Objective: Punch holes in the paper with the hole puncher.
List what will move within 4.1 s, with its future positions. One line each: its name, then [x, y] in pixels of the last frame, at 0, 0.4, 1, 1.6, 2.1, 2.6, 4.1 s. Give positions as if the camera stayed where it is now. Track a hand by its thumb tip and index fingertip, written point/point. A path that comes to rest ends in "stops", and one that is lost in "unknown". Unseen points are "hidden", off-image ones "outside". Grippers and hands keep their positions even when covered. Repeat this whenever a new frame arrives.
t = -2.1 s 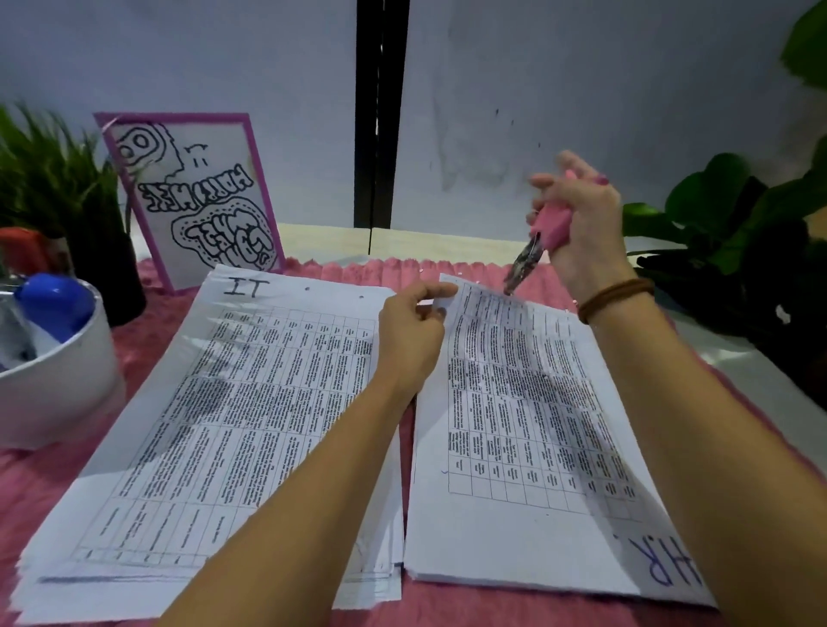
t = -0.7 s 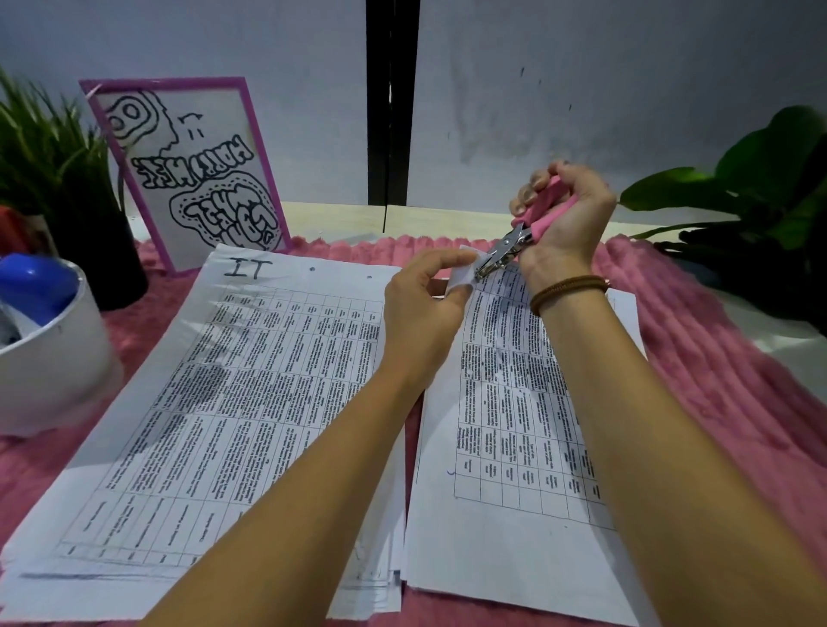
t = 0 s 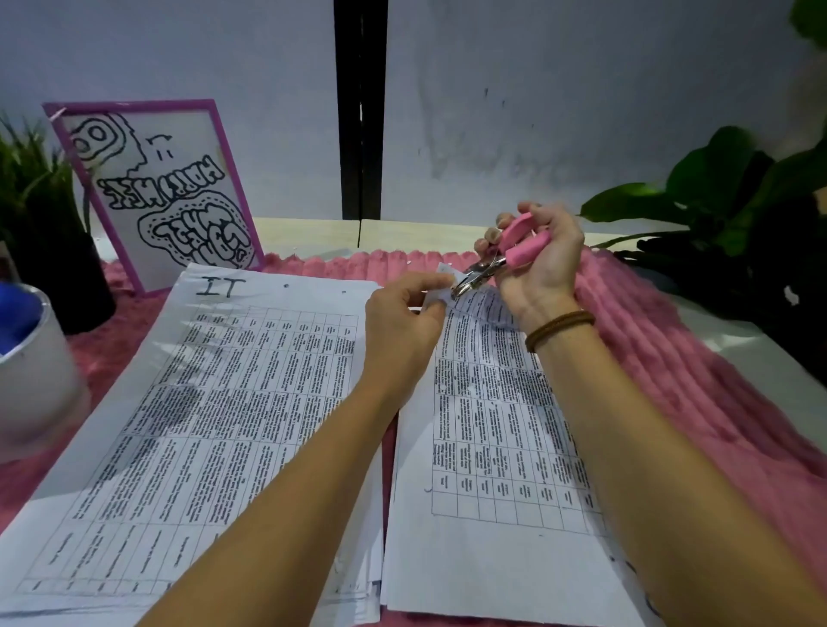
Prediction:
pink-handled hole puncher: [504, 257] [521, 255] [553, 264] [555, 260] [575, 263] [608, 270] [607, 267]
left hand: [441, 296]/[452, 276] [435, 289]/[438, 268] [434, 295]/[432, 274] [456, 312]/[468, 295] [454, 314]/[464, 293] [454, 316]/[463, 295] [534, 258]/[530, 222]
right hand: [517, 211]/[517, 209] [533, 206]/[532, 201] [565, 219]/[568, 220] [571, 216]/[576, 222] [594, 220]/[589, 211] [632, 231]/[630, 227] [632, 223]/[626, 215]

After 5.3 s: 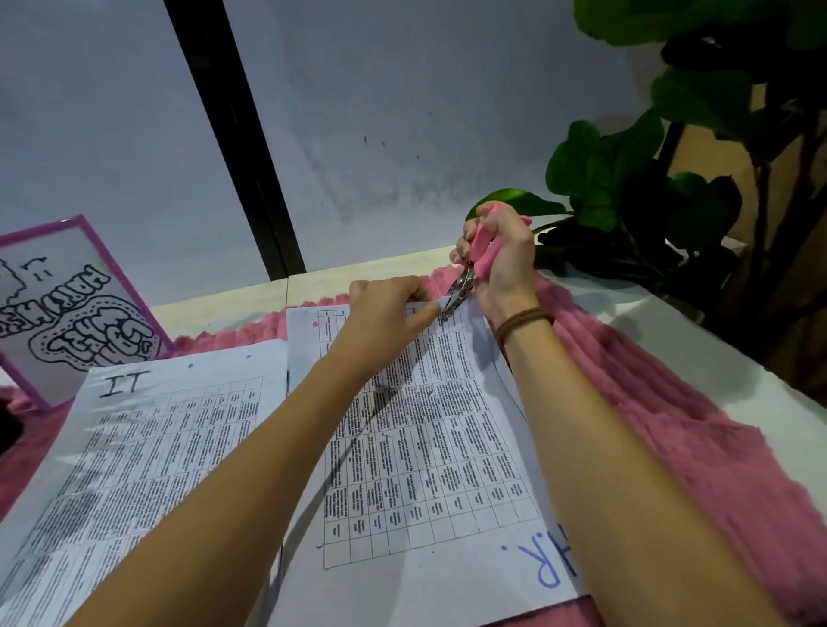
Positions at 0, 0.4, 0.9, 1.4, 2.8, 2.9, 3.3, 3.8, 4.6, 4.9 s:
pink-handled hole puncher: [476, 262] [503, 266] [509, 284] [552, 191] hidden hidden hidden [388, 332] [382, 333] [377, 326]
printed sheet marked with blue H.R.: [413, 433] [402, 426] [384, 340] [338, 201] [122, 506] [135, 498] [118, 483] stops
left hand: [439, 293]/[428, 302] [421, 292]/[411, 299] [335, 302]/[254, 271] [278, 270]/[287, 257] [11, 512]/[42, 479] [11, 515]/[43, 482] [59, 463]/[92, 430] [326, 364]/[320, 343] [336, 358]/[311, 335] [332, 359]/[305, 334]
right hand: [477, 224]/[476, 218] [488, 222]/[492, 194] [444, 264]/[461, 264] [494, 122]/[487, 116] [282, 353]/[277, 353] [285, 351]/[291, 331] [301, 308]/[316, 312] [379, 327]/[377, 344] [366, 333]/[370, 336] [360, 334]/[365, 338]

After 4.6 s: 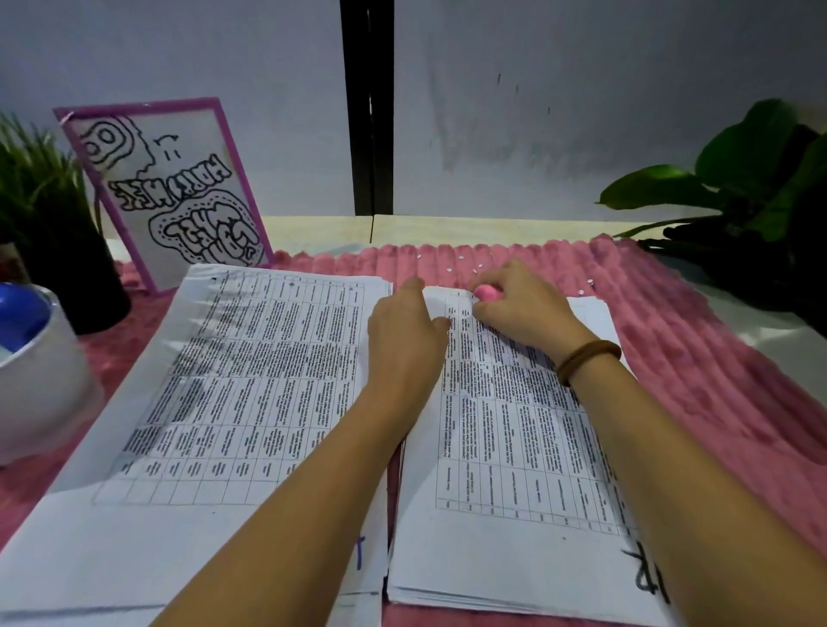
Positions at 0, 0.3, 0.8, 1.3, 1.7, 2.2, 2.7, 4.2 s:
pink-handled hole puncher: [491, 296] [491, 287] [507, 268] [515, 252] [519, 249] [503, 197] [502, 208] [533, 233]
printed sheet marked with black HR: [510, 414] [510, 413] [508, 415] [519, 409] [519, 407] [485, 382] [491, 382] [513, 381]
left hand: [445, 311]/[421, 281] [440, 311]/[415, 278] [447, 291]/[443, 280] [441, 274]/[446, 284] [444, 278]/[446, 278] [447, 277]/[446, 275] [446, 276]/[447, 273] [444, 266]/[446, 279]
right hand: [475, 293]/[476, 297] [470, 292]/[475, 298] [480, 268]/[478, 264] [493, 251]/[479, 252] [495, 259]/[481, 250] [520, 138]/[512, 128] [520, 146]/[510, 138] [555, 182]/[547, 178]

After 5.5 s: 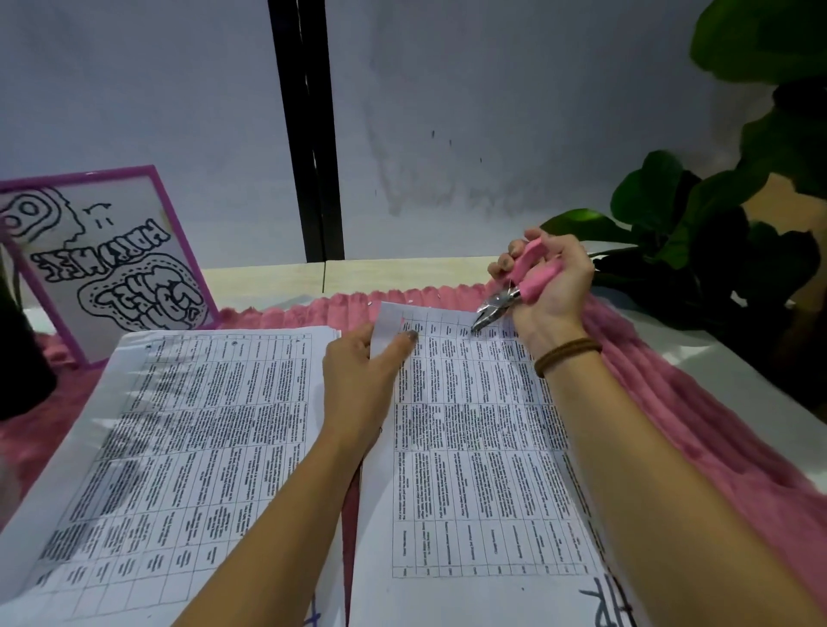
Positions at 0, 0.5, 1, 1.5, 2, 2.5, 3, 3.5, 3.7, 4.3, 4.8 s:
pink-handled hole puncher: [518, 287] [569, 294] [575, 299] [570, 286] [576, 281] [592, 290] [662, 298] [666, 348] [666, 348] [395, 408] [319, 361]
printed sheet marked with black HR: [472, 446] [484, 449] [485, 449] [476, 450] [491, 452] [485, 444] [535, 281] [544, 280] [533, 277] [145, 497] [156, 515]
left hand: [413, 333]/[414, 321] [411, 329]/[411, 315] [413, 332]/[411, 316] [403, 318]/[362, 279] [526, 309]/[519, 315] [522, 308]/[512, 308] [444, 263]/[343, 240] [398, 344]/[410, 335] [404, 338]/[415, 344] outside/[36, 480] outside/[11, 527]
right hand: [528, 241]/[522, 238] [584, 253]/[575, 246] [592, 257]/[599, 262] [597, 240]/[581, 231] [602, 236]/[590, 225] [591, 230]/[595, 206] [598, 245]/[592, 248] [628, 254]/[625, 240] [619, 251]/[652, 269] [327, 353]/[329, 361] [327, 379]/[339, 341]

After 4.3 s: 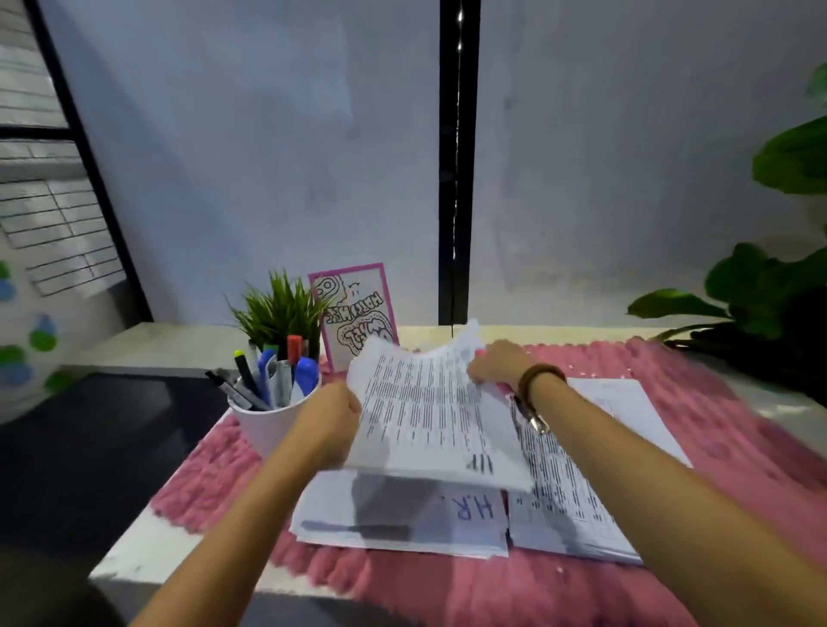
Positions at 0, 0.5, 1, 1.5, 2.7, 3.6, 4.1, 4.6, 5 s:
pink-handled hole puncher: [527, 411] [471, 382] [483, 377] [553, 373] [557, 369] [558, 363] [553, 374] [557, 362] [561, 354]
printed sheet marked with black HR: [424, 411] [410, 436] [408, 419] stops
printed sheet with small handwritten notes: [601, 452] [601, 452] [601, 452] [601, 452] [566, 428] [574, 424] [571, 426] [572, 405] [574, 394]
left hand: [341, 408]/[358, 409] [323, 448]/[330, 439] [345, 452]/[349, 441] [496, 359]/[485, 355] [532, 385]/[512, 357] [527, 373]/[520, 363] [526, 377]/[528, 366] [520, 370]/[526, 358] [529, 367]/[530, 354]
right hand: [484, 372]/[485, 377] [477, 393]/[483, 372] [483, 381]/[483, 381] [548, 388]/[556, 389] [547, 377]/[560, 379] [546, 369]/[549, 372] [540, 378]/[543, 388] [545, 365]/[545, 375] [547, 359]/[543, 361]

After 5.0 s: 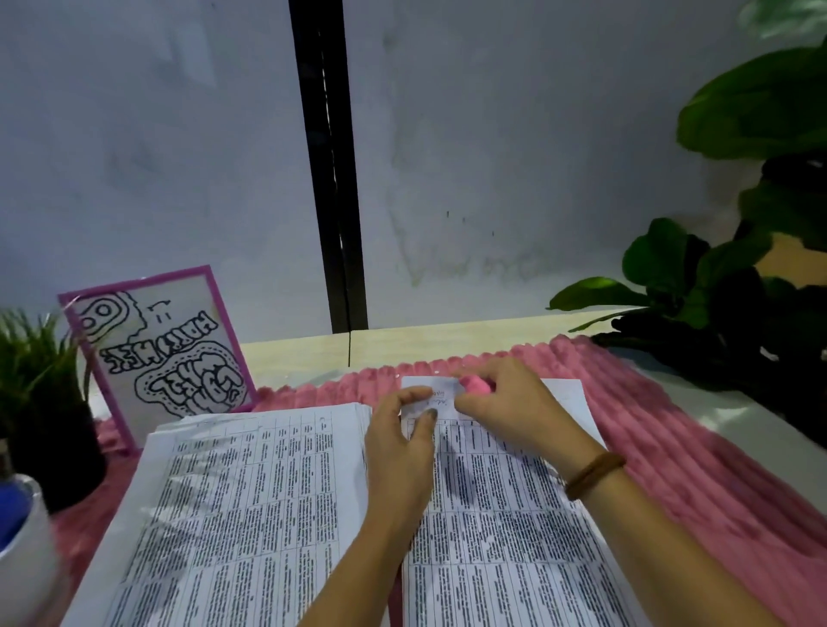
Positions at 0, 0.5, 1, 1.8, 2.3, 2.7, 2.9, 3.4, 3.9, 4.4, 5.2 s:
pink-handled hole puncher: [477, 387] [467, 321] [459, 341] [459, 356] [463, 357] [524, 353] [527, 351] [524, 356] [527, 363] [569, 360] [577, 363]
printed sheet with small handwritten notes: [504, 537] [443, 496] [461, 531] [462, 537] [490, 540] [525, 541] [528, 539] [520, 536] [496, 546] [514, 543] [534, 546]
left hand: [435, 410]/[435, 391] [419, 406]/[432, 379] [422, 408]/[430, 377] [418, 399]/[425, 380] [419, 399]/[423, 384] [417, 400]/[415, 379] [417, 400]/[413, 378] [422, 396]/[408, 373] [451, 410]/[449, 406] stops
right hand: [458, 395]/[453, 399] [483, 253]/[461, 253] [465, 274]/[448, 282] [465, 297]/[458, 301] [467, 298]/[465, 305] [529, 300]/[524, 308] [533, 301]/[530, 307] [529, 308]/[532, 315] [537, 312]/[524, 313] [573, 314]/[562, 312] [584, 316]/[584, 322]

